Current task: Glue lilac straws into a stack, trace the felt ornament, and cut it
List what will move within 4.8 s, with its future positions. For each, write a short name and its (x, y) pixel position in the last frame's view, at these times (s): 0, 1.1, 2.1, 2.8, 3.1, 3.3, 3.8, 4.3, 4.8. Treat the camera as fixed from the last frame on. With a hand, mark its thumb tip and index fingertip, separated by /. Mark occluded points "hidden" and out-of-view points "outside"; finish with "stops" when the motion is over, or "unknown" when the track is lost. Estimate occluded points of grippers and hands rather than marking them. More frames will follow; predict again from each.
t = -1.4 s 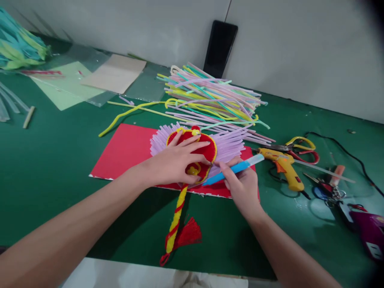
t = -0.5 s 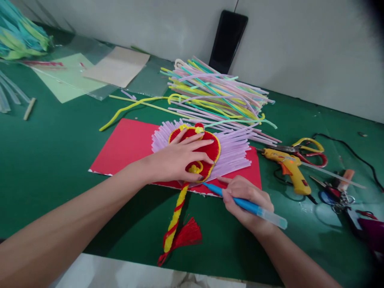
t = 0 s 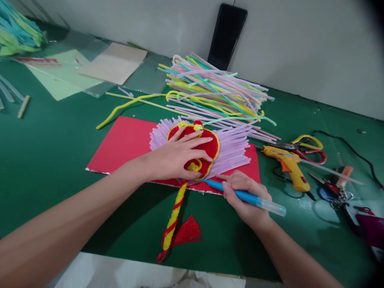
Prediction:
blue marker pen: (244, 197) (250, 200) (241, 195) (243, 195) (241, 197) (244, 195) (248, 195) (241, 166) (240, 164)
right hand: (223, 187)/(228, 196) (234, 189)/(231, 196) (217, 181)/(224, 193) (218, 180)/(225, 193) (217, 183)/(225, 197) (220, 181)/(227, 195) (223, 181)/(230, 195) (220, 156)/(223, 171) (219, 156)/(223, 171)

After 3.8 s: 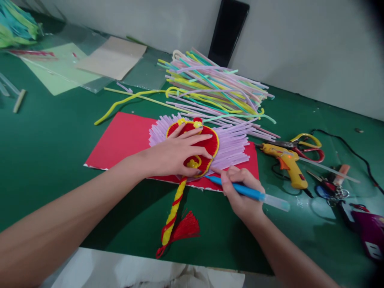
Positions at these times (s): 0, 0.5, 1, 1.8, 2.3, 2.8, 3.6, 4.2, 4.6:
blue marker pen: (247, 191) (240, 162) (239, 160) (254, 178) (239, 186) (241, 188) (255, 171) (231, 156) (231, 156)
right hand: (222, 177)/(229, 191) (220, 153)/(222, 168) (218, 153)/(222, 168) (226, 164)/(227, 179) (220, 172)/(225, 188) (221, 173)/(226, 187) (241, 156)/(237, 171) (212, 150)/(224, 163) (212, 152)/(223, 164)

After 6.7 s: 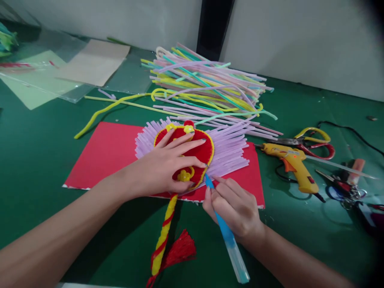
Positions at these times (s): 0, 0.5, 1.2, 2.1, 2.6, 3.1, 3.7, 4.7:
blue marker pen: (226, 230) (226, 236) (222, 237) (209, 242) (247, 217) (243, 195) (248, 211) (242, 219)
right hand: (207, 192)/(209, 206) (205, 196)/(207, 211) (202, 197)/(204, 209) (197, 204)/(198, 217) (210, 192)/(218, 212) (213, 182)/(222, 198) (217, 181)/(223, 198) (208, 192)/(215, 213)

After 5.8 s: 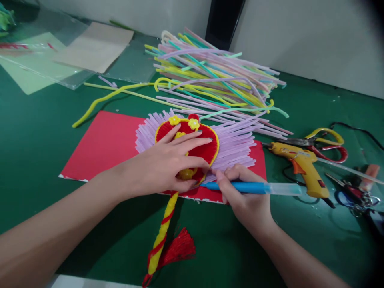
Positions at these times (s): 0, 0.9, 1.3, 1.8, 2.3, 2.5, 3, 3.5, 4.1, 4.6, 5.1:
blue marker pen: (250, 188) (225, 235) (218, 241) (214, 241) (233, 242) (252, 204) (250, 208) (247, 208) (251, 204) (253, 203) (255, 197)
right hand: (217, 174)/(228, 195) (204, 193)/(206, 206) (199, 201)/(201, 211) (194, 206)/(199, 219) (205, 203)/(210, 227) (217, 183)/(227, 205) (211, 188)/(219, 207) (210, 187)/(219, 208) (213, 185)/(222, 205) (215, 183)/(225, 206) (220, 178)/(229, 199)

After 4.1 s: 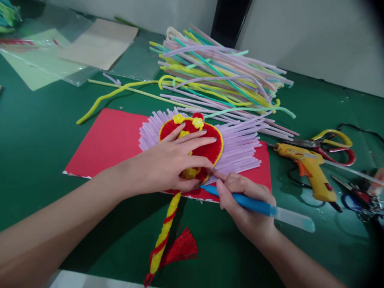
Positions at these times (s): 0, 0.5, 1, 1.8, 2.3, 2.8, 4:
blue marker pen: (256, 206) (259, 205) (261, 199) (224, 244) (234, 237) (241, 233) (260, 213)
right hand: (217, 185)/(226, 205) (219, 183)/(229, 207) (224, 178)/(233, 199) (202, 207)/(204, 220) (209, 195)/(210, 206) (212, 190)/(216, 206) (221, 181)/(228, 199)

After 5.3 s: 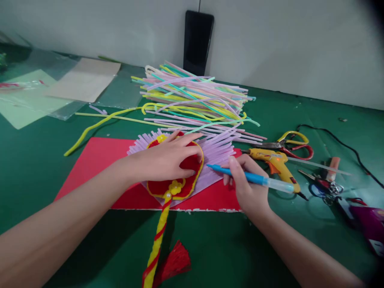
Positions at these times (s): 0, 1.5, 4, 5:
blue marker pen: (251, 178) (240, 189) (250, 165) (286, 272)
red and yellow fan ornament with tassel: (175, 170) (174, 168) outside (215, 260)
left hand: (192, 170)/(199, 162) (190, 173)/(197, 162) outside (237, 167)/(243, 160)
right hand: (229, 160)/(226, 174) (214, 175)/(219, 189) (248, 149)/(234, 159) (250, 250)/(266, 254)

